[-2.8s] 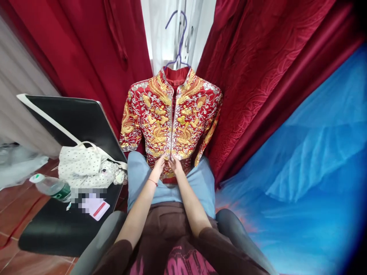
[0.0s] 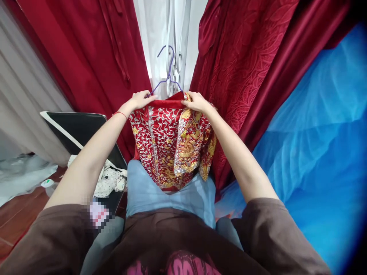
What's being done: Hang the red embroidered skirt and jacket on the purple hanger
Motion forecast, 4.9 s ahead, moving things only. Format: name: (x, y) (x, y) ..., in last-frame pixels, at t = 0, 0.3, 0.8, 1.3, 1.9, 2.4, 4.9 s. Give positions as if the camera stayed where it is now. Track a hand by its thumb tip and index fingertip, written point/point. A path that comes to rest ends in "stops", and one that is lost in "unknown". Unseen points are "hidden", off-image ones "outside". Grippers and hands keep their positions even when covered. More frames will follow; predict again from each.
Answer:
red and gold embroidered jacket: (190, 139) (196, 140) (210, 159) (194, 169) (175, 171) (161, 169) (140, 162)
left hand: (153, 94)/(150, 101) (149, 93)/(147, 99) (148, 91)/(147, 94) (195, 174)/(185, 159) (167, 174)/(172, 162) (149, 168)/(152, 165) unknown
right hand: (183, 102)/(184, 101) (199, 96)/(203, 100) (219, 137)/(226, 139) (192, 154)/(194, 154) (189, 148)/(186, 142) (189, 137)/(189, 133) (161, 162)/(170, 165)

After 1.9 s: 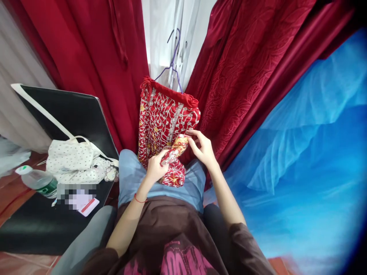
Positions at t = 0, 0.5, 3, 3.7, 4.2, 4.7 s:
red and gold embroidered jacket: (174, 160) (161, 158) (139, 150) (163, 139) (159, 127) (168, 158)
left hand: (166, 164)/(171, 152) (150, 155)/(154, 153) unknown
right hand: (190, 139)/(188, 133) (189, 128)/(189, 125) (161, 152)/(168, 155) (183, 100)/(178, 105) (190, 109)/(186, 100) (162, 66)/(161, 66)

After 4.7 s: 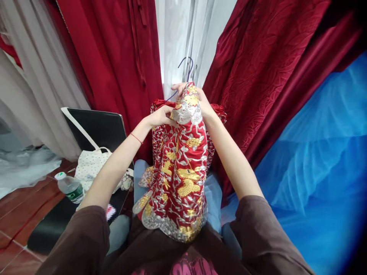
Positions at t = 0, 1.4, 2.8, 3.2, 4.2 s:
red and gold embroidered jacket: (181, 168) (78, 110) (104, 124) stops
red embroidered skirt: (161, 141) (161, 141) (193, 124) (186, 115) (188, 114)
left hand: (181, 124)/(179, 116) (51, 111)/(53, 113) (177, 121)/(185, 119) (158, 110)/(160, 113) (143, 114)/(145, 116)
right hand: (176, 88)/(175, 87) (121, 112)/(115, 107) (175, 118)/(174, 118) (169, 108)/(168, 113) (177, 107)/(176, 114)

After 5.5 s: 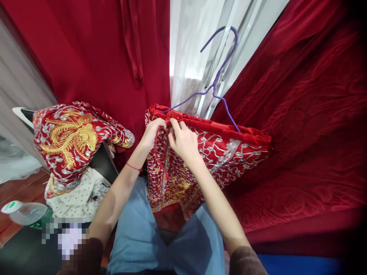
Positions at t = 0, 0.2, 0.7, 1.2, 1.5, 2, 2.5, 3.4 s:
red embroidered skirt: (201, 160) (202, 163) (200, 158) (199, 157) (195, 157) (196, 160) (196, 157) (189, 161)
left hand: (168, 120)/(165, 125) (168, 120)/(163, 125) (164, 118)/(155, 118) (164, 126)/(165, 117) (165, 128)/(166, 125) (172, 122)/(166, 129) (163, 119)/(153, 103) (148, 112)/(148, 118)
right hand: (172, 130)/(170, 118) (171, 135)/(167, 125) (175, 161)/(179, 171) (169, 178)/(164, 173) (167, 132)/(166, 135) (163, 139)/(165, 146) (175, 158)/(175, 163) (243, 134)/(238, 130)

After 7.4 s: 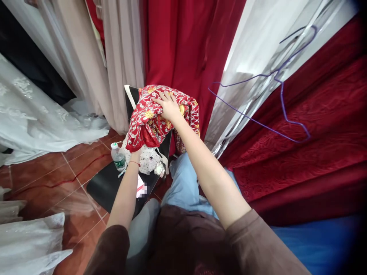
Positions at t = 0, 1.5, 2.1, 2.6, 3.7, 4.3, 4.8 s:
red embroidered skirt: (163, 118) (226, 146) (228, 161) (229, 156) (231, 145) (232, 142) (237, 142)

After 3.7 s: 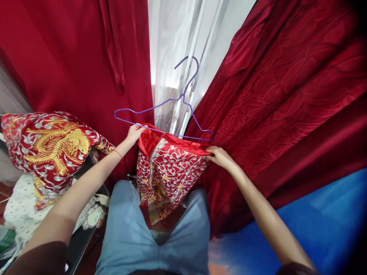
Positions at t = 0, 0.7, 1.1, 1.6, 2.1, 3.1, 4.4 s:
left hand: (149, 125)/(143, 128) (146, 122)/(139, 123) (132, 127)/(138, 123) (130, 117)/(135, 127) stops
right hand: (206, 156)/(204, 155) (208, 151)/(208, 152) (208, 157)/(210, 157) (213, 162)/(213, 162) (211, 141)/(208, 139) unknown

